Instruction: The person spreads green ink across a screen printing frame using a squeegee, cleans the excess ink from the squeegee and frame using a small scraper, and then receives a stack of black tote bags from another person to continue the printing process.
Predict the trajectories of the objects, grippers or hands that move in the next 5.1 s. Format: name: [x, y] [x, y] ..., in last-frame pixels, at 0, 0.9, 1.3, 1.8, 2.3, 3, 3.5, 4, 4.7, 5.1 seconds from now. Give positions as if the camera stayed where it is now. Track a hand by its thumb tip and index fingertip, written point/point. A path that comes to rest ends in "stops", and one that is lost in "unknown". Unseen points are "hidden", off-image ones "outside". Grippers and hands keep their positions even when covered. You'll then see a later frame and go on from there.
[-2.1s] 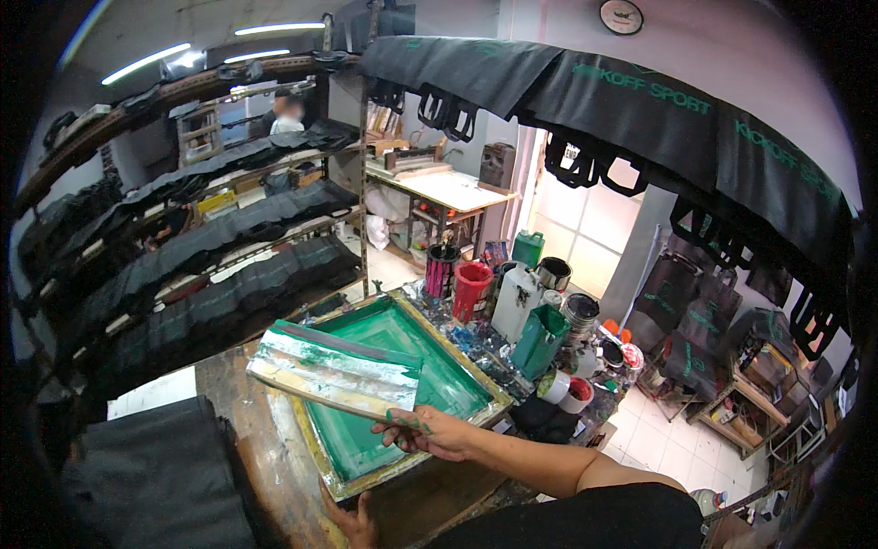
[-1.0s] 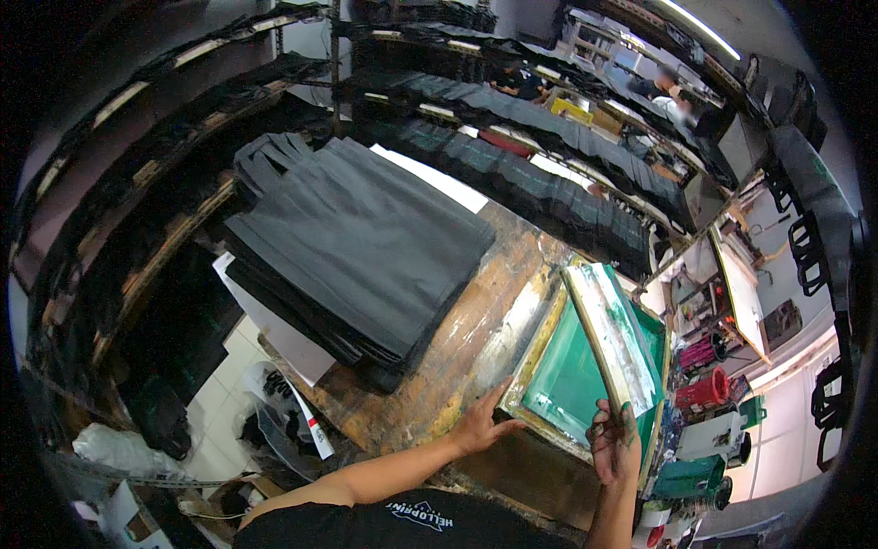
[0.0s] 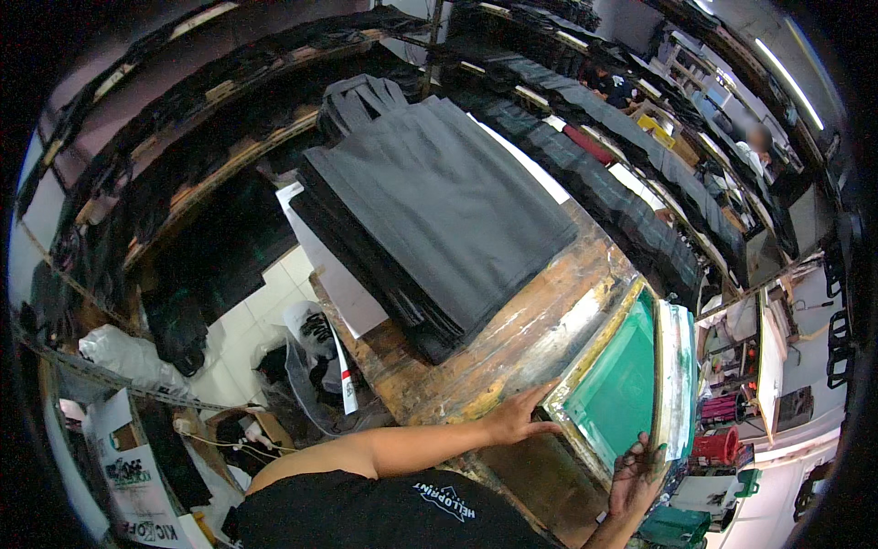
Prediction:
wooden squeegee with green ink: [674, 382] [710, 395] [715, 381] [694, 326] [683, 301] [680, 311] [703, 284] [698, 299] [729, 292] [743, 262]
green screen printing frame: [620, 387] [635, 390] [636, 395] [637, 398] [629, 398] [627, 396] [628, 393] [627, 392] [631, 393] [635, 394]
right hand: [664, 449]/[651, 438] [691, 464]/[682, 449] [696, 443]/[687, 429] [659, 355]/[641, 350] [663, 343]/[642, 342] [665, 358]/[642, 357] [687, 336]/[664, 331] [685, 354]/[662, 348] [694, 330]/[668, 323] [669, 277]/[645, 271]

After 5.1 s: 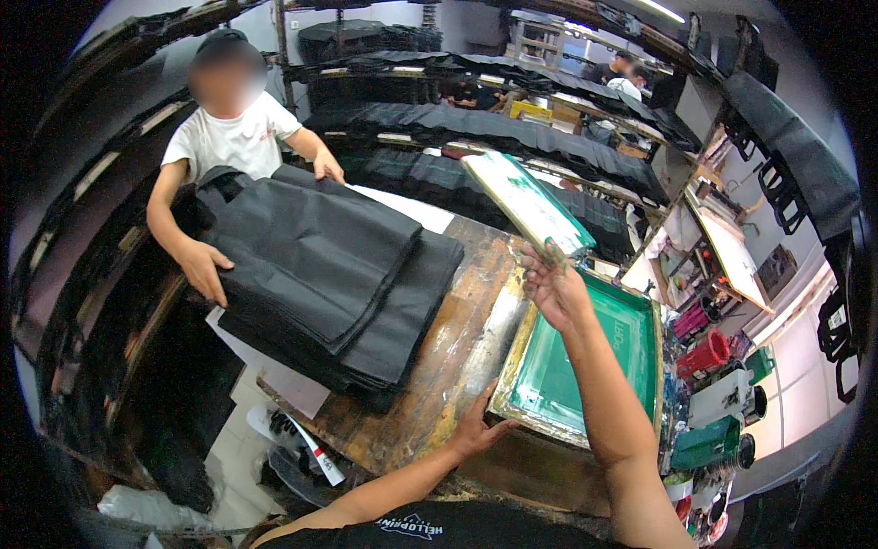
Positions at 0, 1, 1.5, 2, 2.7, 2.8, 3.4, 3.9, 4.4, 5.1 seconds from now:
wooden squeegee with green ink: [528, 205] [540, 173] [574, 184] [612, 184] [612, 184] [612, 184] hidden hidden hidden hidden
green screen printing frame: [583, 357] [592, 350] [595, 354] [602, 360] [591, 371] [586, 370] [566, 357] [566, 359] [584, 371] [585, 370]
small black rag: hidden hidden hidden hidden [648, 499] [648, 499] [648, 499] [651, 492] [684, 493] [703, 494]
left hand: [515, 423]/[494, 380] [512, 427]/[491, 383] [515, 426]/[496, 382] [512, 424]/[491, 381] [490, 411]/[471, 375] [484, 407]/[465, 371] [468, 398]/[436, 355] [464, 395]/[430, 365] [488, 409]/[457, 371] [482, 410]/[456, 373]
right hand: [551, 242]/[527, 249] [494, 210]/[476, 220] [488, 198]/[470, 209] [489, 190]/[475, 203] [796, 434]/[802, 421] [790, 440]/[794, 428] [719, 523]/[723, 510] [658, 498]/[665, 492] [699, 498]/[698, 500] [717, 496]/[712, 502]

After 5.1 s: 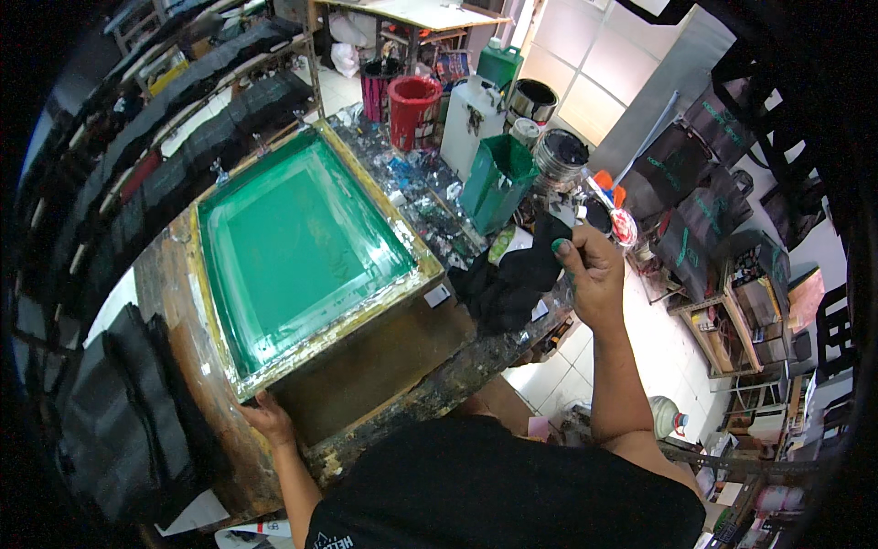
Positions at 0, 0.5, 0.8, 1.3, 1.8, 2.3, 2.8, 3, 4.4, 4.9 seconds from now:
small black rag: [540, 247] [568, 68] [500, 44] [463, 88] [467, 100] [473, 93] [466, 91] [475, 89] stops
left hand: [259, 393]/[226, 384] [261, 389]/[224, 385] [269, 401]/[228, 388] [269, 406]/[230, 400] [270, 408]/[236, 396] [269, 400]/[232, 386] stops
right hand: [558, 241]/[564, 247] [592, 57]/[591, 44] [519, 44]/[505, 34] [476, 100]/[473, 98] [475, 105]/[482, 108] [475, 96]/[482, 105] [473, 100]/[482, 104] [477, 98]/[484, 97] [488, 84]/[476, 75] [488, 89]/[490, 84]

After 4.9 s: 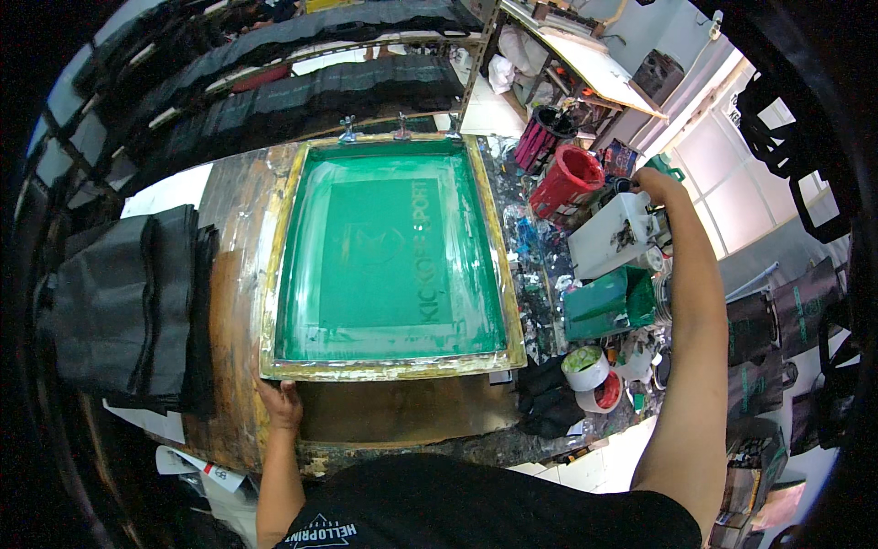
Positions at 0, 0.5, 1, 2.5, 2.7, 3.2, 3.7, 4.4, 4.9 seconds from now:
small black rag: [624, 185] [639, 185] [666, 177] [452, 170] [482, 278] [458, 164] [486, 322] [466, 202] [471, 221]
left hand: [290, 381]/[256, 350] [293, 381]/[259, 345] [298, 378]/[264, 336] [304, 394]/[271, 350] stops
right hand: [636, 194]/[639, 189] [639, 188]/[646, 190] [674, 151]/[672, 150] [460, 171]/[450, 168] [491, 275]/[488, 275] [462, 164]/[465, 166] [497, 318]/[493, 315] [481, 203]/[474, 200] [483, 225]/[478, 222]

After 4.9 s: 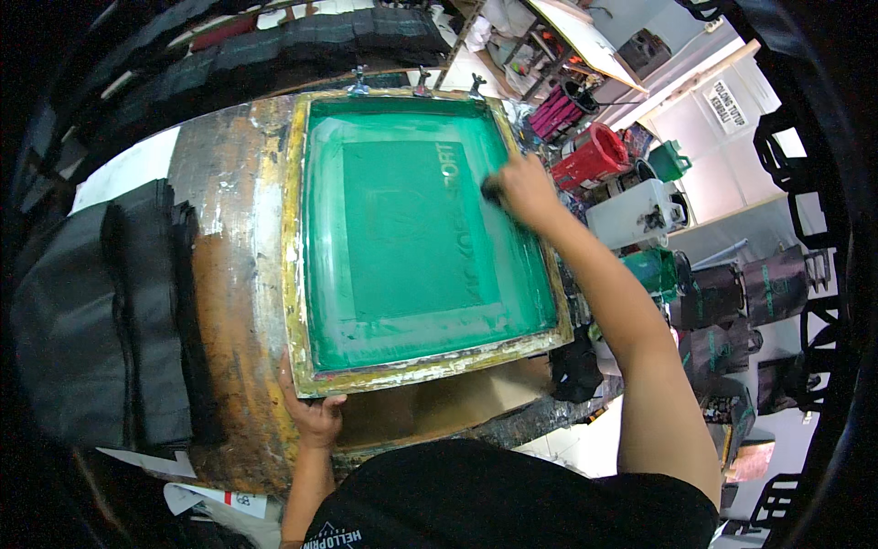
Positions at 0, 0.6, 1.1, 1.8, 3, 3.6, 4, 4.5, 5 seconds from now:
green screen printing frame: [420, 239] [410, 236] [409, 229] [407, 230] [396, 228] [397, 232] [391, 233] [398, 235] [410, 239]
small black rag: [491, 189] [469, 323] [432, 138] [409, 128] [368, 337] [324, 233] [323, 171] [321, 301] [515, 311]
right hand: [504, 193]/[498, 190] [497, 312]/[466, 313] [448, 145]/[432, 136] [423, 135]/[412, 128] [404, 334]/[370, 343] [343, 234]/[329, 233] [341, 175]/[335, 168] [343, 299]/[329, 295] [535, 321]/[515, 318]

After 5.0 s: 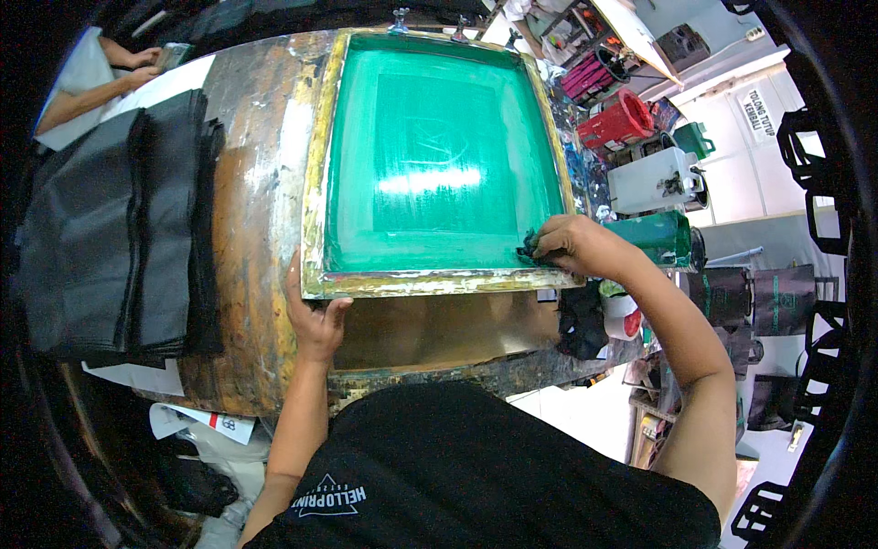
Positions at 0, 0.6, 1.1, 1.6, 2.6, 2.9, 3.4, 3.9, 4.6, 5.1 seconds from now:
small black rag: [532, 248] [491, 246] [339, 246] [461, 251] [493, 88] [409, 54] [505, 77] [401, 55] [414, 75] [346, 102]
right hand: [551, 262]/[532, 255] [505, 247]/[495, 240] [363, 252]/[355, 247] [481, 259]/[469, 249] [505, 92]/[501, 91] [411, 57]/[409, 61] [508, 75]/[507, 78] [402, 60]/[403, 63] [412, 74]/[413, 76] [362, 104]/[362, 107]

